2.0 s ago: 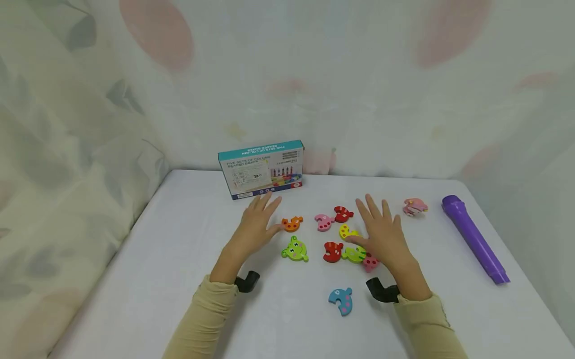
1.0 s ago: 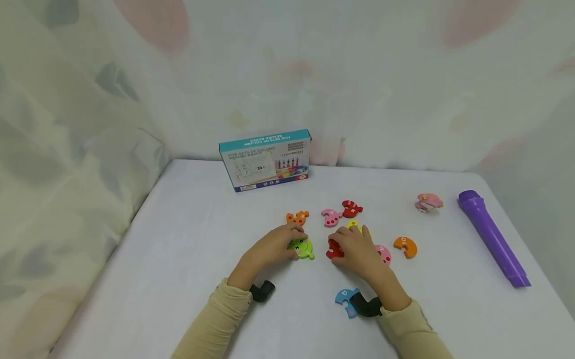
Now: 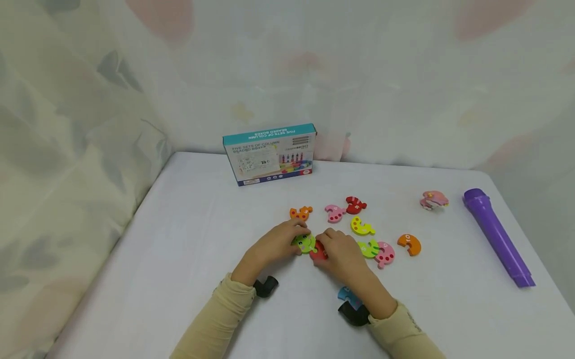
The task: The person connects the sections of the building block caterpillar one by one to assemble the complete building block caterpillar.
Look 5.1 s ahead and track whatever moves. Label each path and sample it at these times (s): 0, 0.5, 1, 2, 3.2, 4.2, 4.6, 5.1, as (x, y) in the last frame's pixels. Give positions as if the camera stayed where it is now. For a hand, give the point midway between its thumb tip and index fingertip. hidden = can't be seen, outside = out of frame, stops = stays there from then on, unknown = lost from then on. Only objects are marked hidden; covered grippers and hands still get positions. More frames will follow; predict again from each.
orange dotted block: (301, 213) (301, 213) (296, 214) (325, 225) (335, 253) stops
right hand: (309, 253) (307, 231) (292, 214) (311, 225) (320, 251) (322, 240) (327, 212) (325, 217)

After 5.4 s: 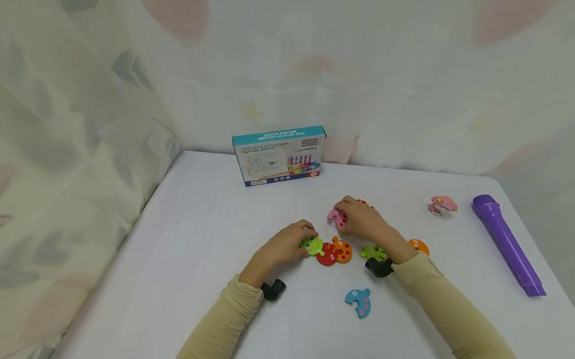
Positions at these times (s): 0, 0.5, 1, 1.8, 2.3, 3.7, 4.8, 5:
pink dotted block: (337, 217) (337, 233) stops
green striped block: (374, 254) (374, 254) (374, 254) (374, 254) (374, 254) (364, 255) (364, 247) (363, 238)
right hand: (330, 221) (328, 237) (329, 237) (331, 237) (369, 234) (355, 261) (368, 250) (367, 240)

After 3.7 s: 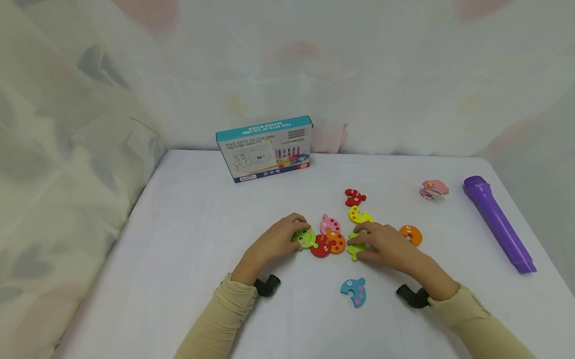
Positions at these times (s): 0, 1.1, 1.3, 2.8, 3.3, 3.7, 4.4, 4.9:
green striped block: (357, 246) (356, 238) (354, 229) (327, 214) stops
blue dotted block: (355, 290) (355, 290) (355, 290) (355, 290) (355, 290) (355, 290) (349, 259) (350, 224)
right hand: (348, 252) (360, 240) (359, 231) (330, 212) (341, 236) (349, 293) (339, 263) (340, 225)

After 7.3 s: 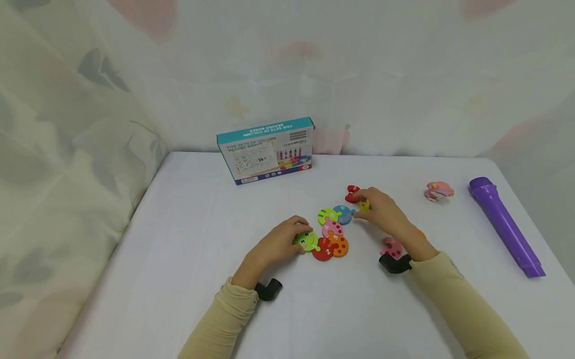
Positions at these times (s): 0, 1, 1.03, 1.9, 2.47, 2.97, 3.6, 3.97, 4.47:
yellow dotted block: (365, 205) (369, 208) (369, 208) (374, 217) (369, 211) (352, 206) (356, 207) (357, 209) (357, 213)
right hand: (348, 208) (381, 228) (380, 226) (365, 221) (360, 214) (344, 210) (348, 210) (348, 213) (363, 218)

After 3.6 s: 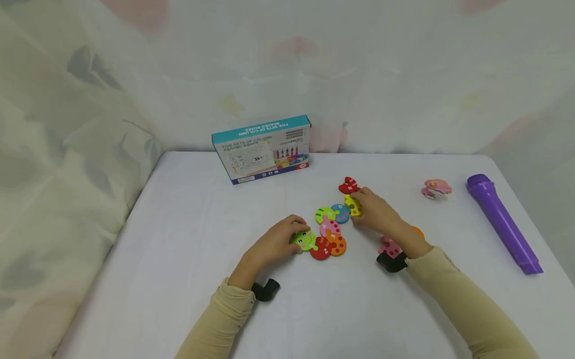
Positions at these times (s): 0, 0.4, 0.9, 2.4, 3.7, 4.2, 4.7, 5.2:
red striped block: (349, 185) (349, 185) (349, 185) (347, 185) (346, 197) stops
right hand: (345, 209) (345, 211) (361, 217) (342, 190) (341, 204) (340, 205) (349, 203) (378, 249)

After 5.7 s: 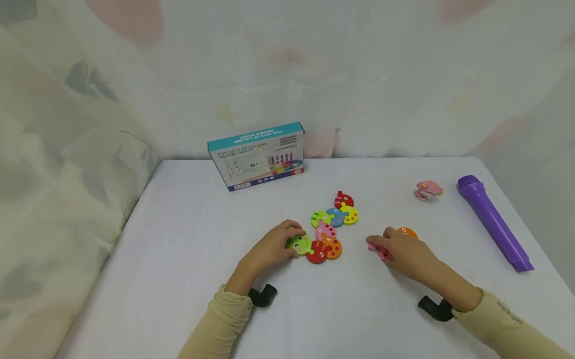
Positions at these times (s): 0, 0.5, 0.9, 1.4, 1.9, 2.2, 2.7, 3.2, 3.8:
pink dotted block: (380, 250) (373, 235) (365, 201) (342, 188) stops
right hand: (371, 251) (378, 238) (370, 205) (346, 188) (345, 191) (356, 192) (395, 237) (389, 234) unknown

